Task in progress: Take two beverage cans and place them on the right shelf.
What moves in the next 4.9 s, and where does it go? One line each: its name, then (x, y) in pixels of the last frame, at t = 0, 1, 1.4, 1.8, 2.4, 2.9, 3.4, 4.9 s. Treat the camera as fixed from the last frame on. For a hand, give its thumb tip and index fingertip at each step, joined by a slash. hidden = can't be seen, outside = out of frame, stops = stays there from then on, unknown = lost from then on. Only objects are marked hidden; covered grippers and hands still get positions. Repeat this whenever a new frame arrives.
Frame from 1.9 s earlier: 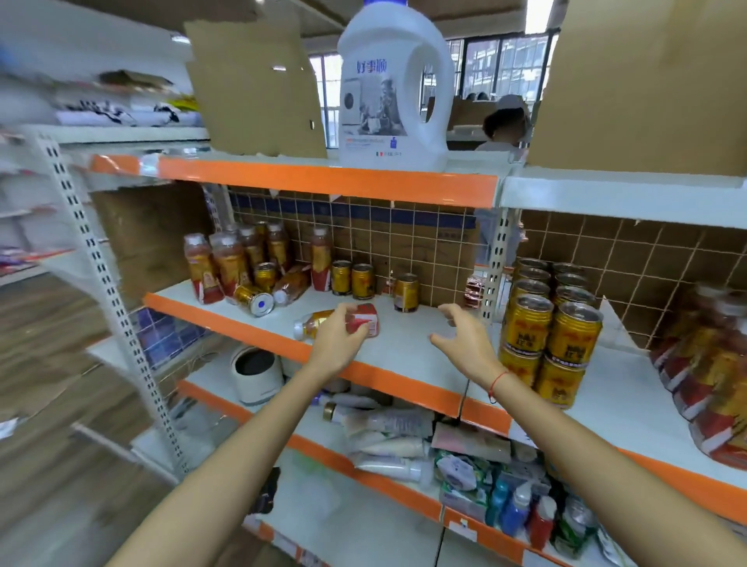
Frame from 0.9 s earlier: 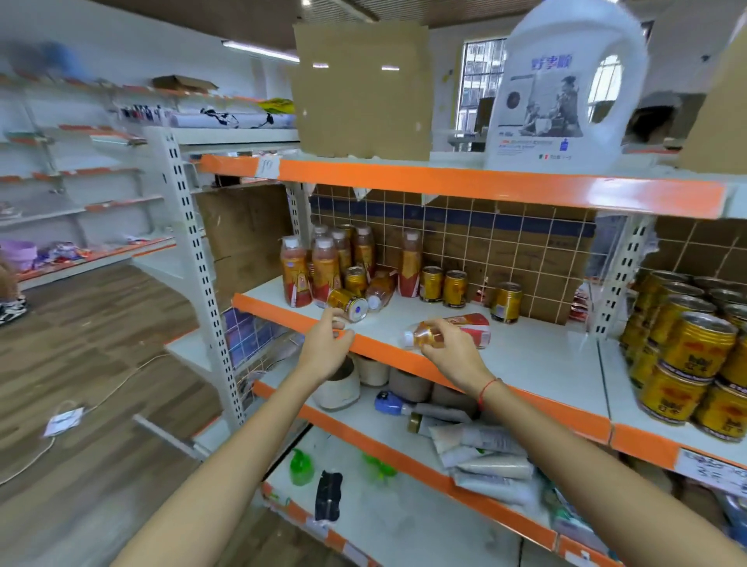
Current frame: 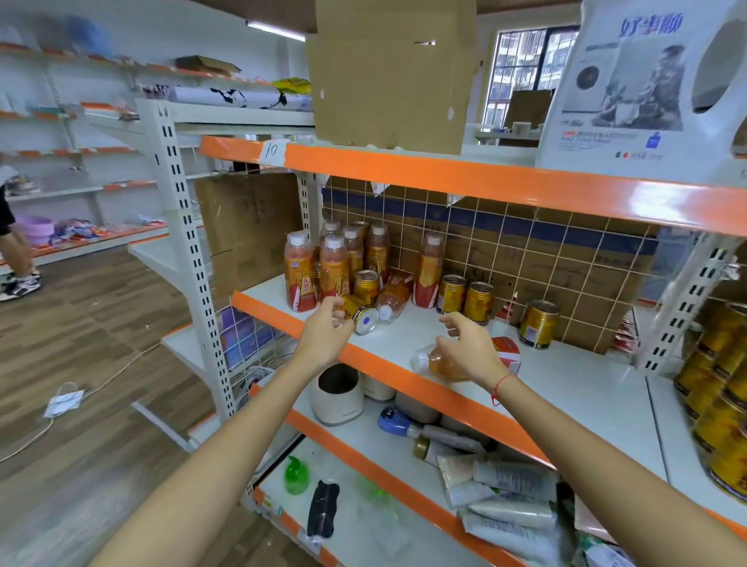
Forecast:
left hand: (349, 318)/(343, 300) (421, 286)/(420, 272) (433, 282)/(432, 266) (449, 285)/(446, 270) (468, 287)/(465, 273) (459, 291)/(472, 275) (464, 286)/(473, 277) (460, 315)/(463, 279)
right hand: (440, 336)/(442, 316) (488, 312)/(492, 298) (497, 313)/(498, 307) (492, 300)/(498, 285) (480, 290)/(485, 291) unknown

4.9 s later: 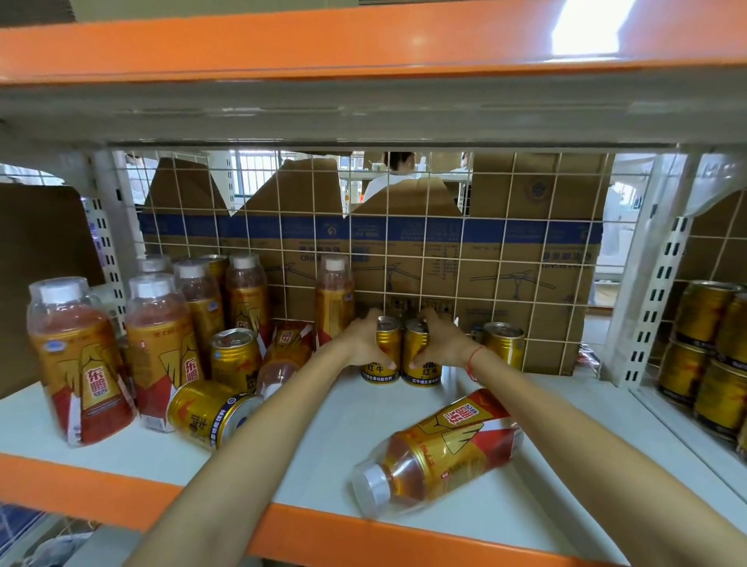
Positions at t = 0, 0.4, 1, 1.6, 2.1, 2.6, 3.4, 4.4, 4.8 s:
gold Red Bull can: (383, 351) (380, 351) (395, 333) (407, 361) (520, 447) outside outside outside outside
gold Red Bull can: (420, 352) (430, 348) (464, 317) (520, 375) outside hidden outside outside outside
left hand: (394, 369)/(384, 316) (395, 362)/(379, 310) (419, 354)/(391, 285) (436, 393)/(401, 297) (590, 506)/(512, 365) outside outside outside outside
right hand: (410, 368)/(418, 316) (420, 361)/(431, 310) (447, 341)/(459, 268) (493, 401)/(504, 308) (702, 542)/(701, 401) outside outside outside outside

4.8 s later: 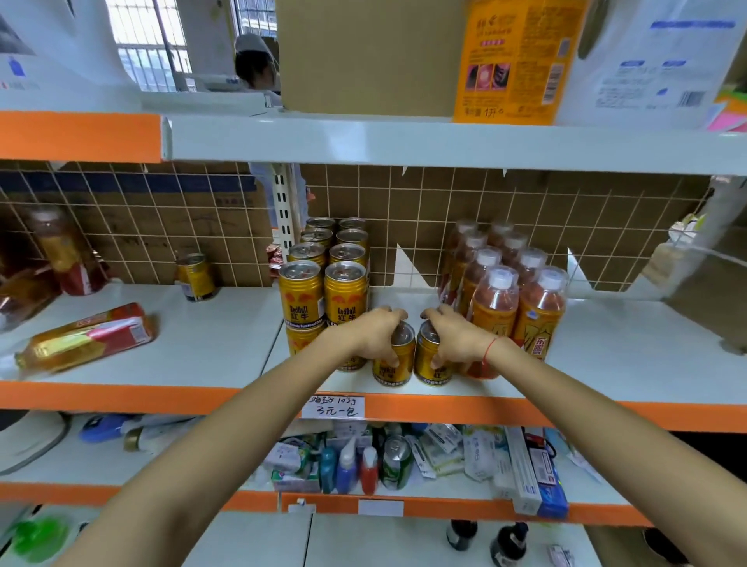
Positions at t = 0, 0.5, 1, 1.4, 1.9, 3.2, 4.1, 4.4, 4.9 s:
gold Red Bull can: (394, 355) (391, 354) (395, 326) (396, 304) (391, 294) (384, 282) stops
left hand: (398, 362)/(404, 313) (372, 261)/(372, 241) (364, 272)/(359, 248) (364, 268)/(355, 254) (364, 265)/(355, 258) (359, 260)/(357, 254) stops
right hand: (429, 363)/(421, 310) (385, 361)/(391, 322) (392, 327)/(394, 301) (396, 301)/(398, 282) (390, 290)/(387, 268) (381, 279)/(383, 258) (388, 275)/(391, 258) (417, 319)/(414, 316) (435, 343)/(414, 321)

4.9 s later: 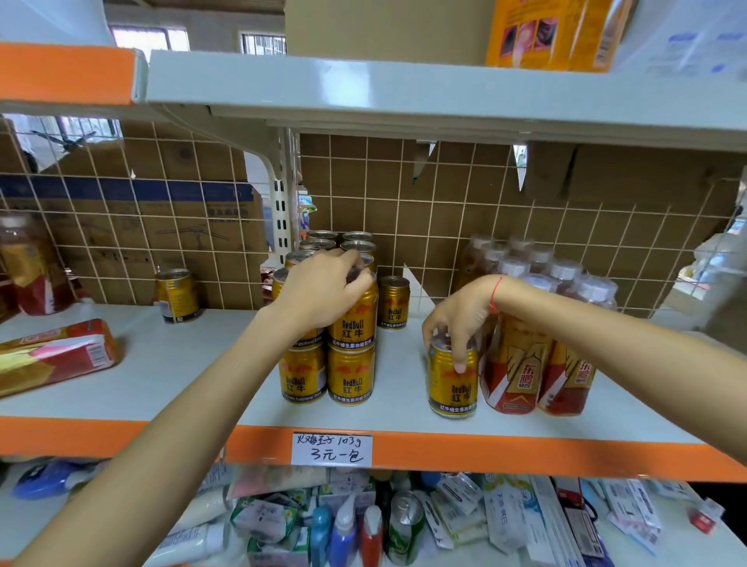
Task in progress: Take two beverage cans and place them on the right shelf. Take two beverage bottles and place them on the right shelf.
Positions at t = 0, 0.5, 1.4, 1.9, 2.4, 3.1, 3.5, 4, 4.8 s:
gold Red Bull can: (452, 376) (431, 339) (426, 304) (424, 304) (424, 304) (419, 304) (426, 300) (440, 294) hidden
left hand: (370, 264)/(362, 264) (370, 264)/(363, 262) (371, 263)/(366, 257) (370, 266)/(364, 262) (372, 262)/(364, 261) (367, 264)/(359, 254) (357, 279)/(347, 249) (254, 351)/(234, 302) outside
right hand: (458, 367)/(429, 344) (434, 336)/(416, 306) (433, 299)/(426, 282) (432, 297)/(426, 280) (428, 297)/(424, 281) (412, 284)/(412, 281) (413, 291)/(403, 261) (329, 354)/(322, 296) outside

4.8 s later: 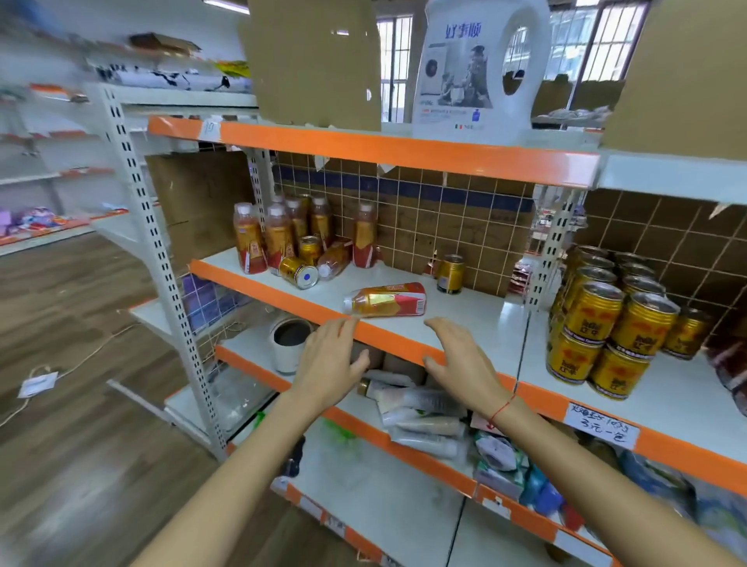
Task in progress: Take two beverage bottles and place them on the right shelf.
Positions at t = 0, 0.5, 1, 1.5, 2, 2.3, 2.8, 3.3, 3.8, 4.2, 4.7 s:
left hand: (368, 347)/(358, 317) (337, 306)/(326, 277) (304, 290)/(294, 266) (239, 267)/(234, 246) (239, 254)/(235, 236) (240, 242)/(227, 232) (255, 248)/(238, 229) (247, 248)/(241, 229) (252, 238)/(242, 221) (256, 241)/(241, 223) (249, 237)/(233, 224)
right hand: (425, 352)/(424, 315) (400, 311)/(395, 281) (370, 290)/(370, 266) (303, 268)/(307, 249) (292, 251)/(300, 234) (289, 242)/(298, 221) (277, 245)/(288, 225) (272, 247)/(286, 231) (265, 245)/(288, 233) (262, 247)/(289, 223) (262, 235)/(291, 223)

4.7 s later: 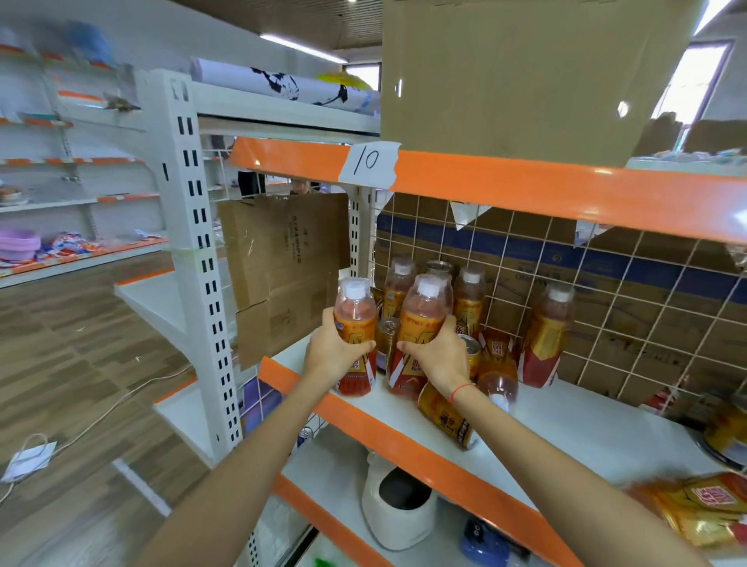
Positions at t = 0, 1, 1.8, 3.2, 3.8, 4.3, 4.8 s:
orange drink bottle with clear cap: (355, 337) (371, 381) outside hidden hidden hidden hidden
orange drink bottle with clear cap: (418, 334) (496, 377) outside hidden hidden hidden hidden
left hand: (374, 341)/(344, 313) (406, 393)/(353, 341) outside unknown
right hand: (397, 340)/(439, 316) (469, 395)/(516, 346) outside unknown

